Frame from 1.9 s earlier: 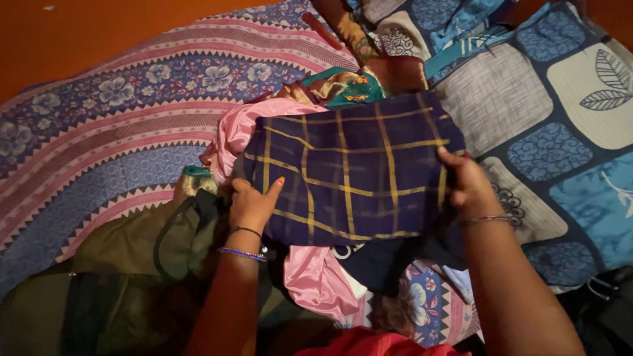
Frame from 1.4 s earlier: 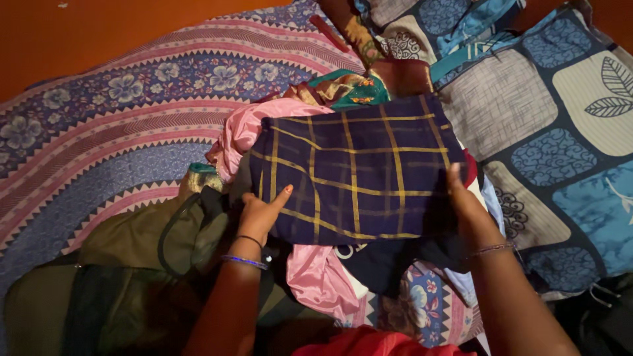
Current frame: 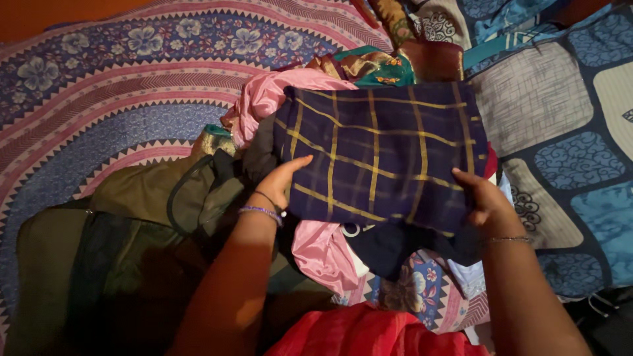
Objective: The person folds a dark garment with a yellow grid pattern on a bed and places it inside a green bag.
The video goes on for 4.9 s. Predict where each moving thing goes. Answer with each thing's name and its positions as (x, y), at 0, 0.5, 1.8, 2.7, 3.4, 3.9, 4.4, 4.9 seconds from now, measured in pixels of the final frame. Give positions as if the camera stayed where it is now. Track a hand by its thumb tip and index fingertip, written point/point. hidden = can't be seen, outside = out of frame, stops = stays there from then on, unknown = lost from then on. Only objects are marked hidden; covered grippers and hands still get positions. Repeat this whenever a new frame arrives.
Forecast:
dark navy garment with yellow grid: (379, 155) (384, 162) (371, 250) outside outside outside (81, 316) (149, 292)
left hand: (312, 159)/(323, 165) (311, 168)/(314, 170) (192, 243)/(220, 242) outside outside outside outside (76, 329)/(92, 324)
right hand: (455, 170)/(443, 172) (466, 183)/(456, 185) (529, 217)/(507, 211) outside outside outside (126, 341)/(129, 315) (185, 310)/(185, 286)

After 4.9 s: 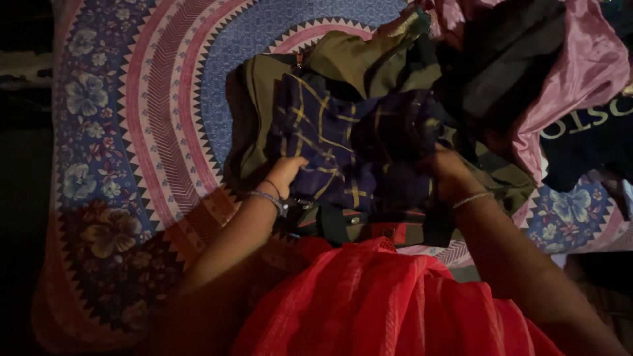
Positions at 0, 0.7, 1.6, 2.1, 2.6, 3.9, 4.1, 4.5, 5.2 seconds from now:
dark navy garment with yellow grid: (356, 148) (361, 144) (358, 146) (352, 142) (363, 149) (336, 158) (336, 168) (335, 166) (338, 155)
olive green duffel bag: (366, 133) (366, 133) (366, 139) (368, 125) (369, 138) (378, 128) (380, 131) (379, 133) (376, 144)
left hand: (307, 159)/(310, 162) (325, 157)/(329, 159) (316, 154)/(308, 152) (334, 97)/(339, 61) (358, 88)/(361, 81) outside outside/(361, 1) (368, 22)/(364, 21) (322, 199)/(329, 162)
right hand: (417, 161)/(412, 142) (416, 156)/(408, 147) (419, 158)/(433, 137) (394, 102)/(419, 74) (413, 133)/(421, 125) (362, 139)/(364, 124) (375, 143)/(380, 130) (373, 146)/(378, 130) (389, 184)/(395, 155)

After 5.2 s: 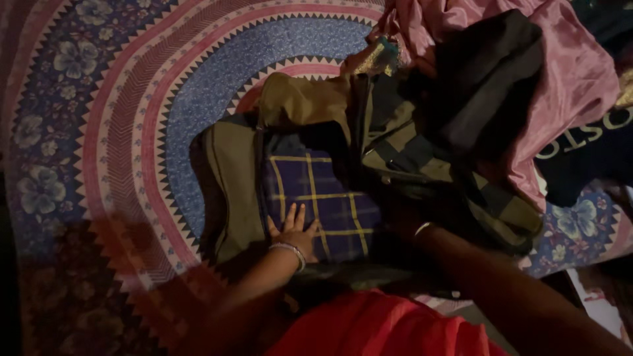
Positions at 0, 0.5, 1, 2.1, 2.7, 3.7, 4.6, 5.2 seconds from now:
dark navy garment with yellow grid: (324, 206) (322, 213) (313, 203) (318, 203) (312, 205) (309, 208) (327, 223) (327, 223)
olive green duffel bag: (361, 188) (361, 188) (358, 191) (355, 191) (350, 193) (352, 199) (364, 224) (366, 231)
left hand: (318, 268)/(317, 221) (289, 277)/(299, 247) (300, 276)/(281, 268) (247, 206)/(220, 187) (248, 202)/(224, 177) (264, 211)/(226, 182) (340, 277)/(312, 270) (347, 298)/(332, 272)
right hand: (383, 224)/(382, 192) (373, 241)/(378, 217) (298, 264)/(277, 242) (265, 220)/(271, 196) (263, 215)/(263, 189) (289, 265)/(285, 255) (422, 306)/(428, 274) (472, 342)/(475, 315)

